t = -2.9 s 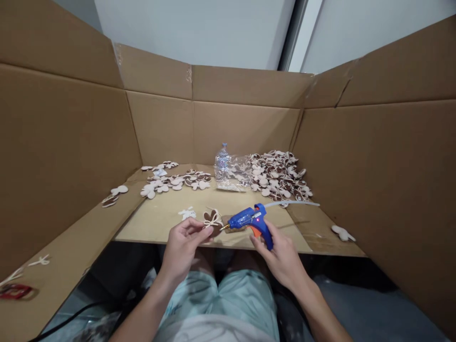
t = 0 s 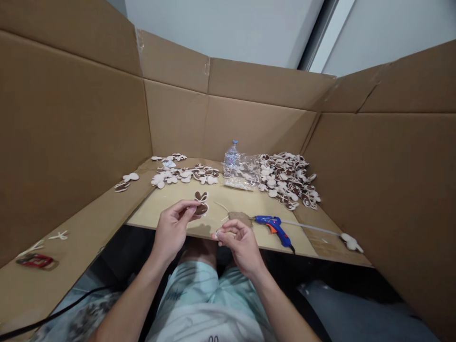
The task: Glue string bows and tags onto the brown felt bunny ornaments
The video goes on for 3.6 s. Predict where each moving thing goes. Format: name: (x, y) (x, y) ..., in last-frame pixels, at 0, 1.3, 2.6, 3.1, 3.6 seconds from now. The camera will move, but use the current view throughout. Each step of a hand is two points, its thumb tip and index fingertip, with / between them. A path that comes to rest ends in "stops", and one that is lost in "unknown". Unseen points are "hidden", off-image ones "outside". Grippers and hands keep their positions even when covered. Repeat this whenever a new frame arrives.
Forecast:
blue hot glue gun: (273, 225) (273, 225) (273, 225) (271, 221) (273, 206)
brown felt bunny with string bow: (201, 204) (218, 217) hidden hidden hidden
small white tag: (214, 235) (223, 229) hidden hidden hidden
white-backed felt bunny: (158, 180) (158, 180) (158, 180) (158, 180) (173, 175)
left hand: (199, 207)/(201, 206) (219, 232)/(214, 229) (194, 206)/(194, 208) (167, 178)/(164, 175) (177, 179)/(170, 176)
right hand: (219, 233)/(224, 228) (228, 231)/(228, 230) (278, 217)/(290, 192) (277, 231)/(277, 230) (279, 219)/(276, 208)

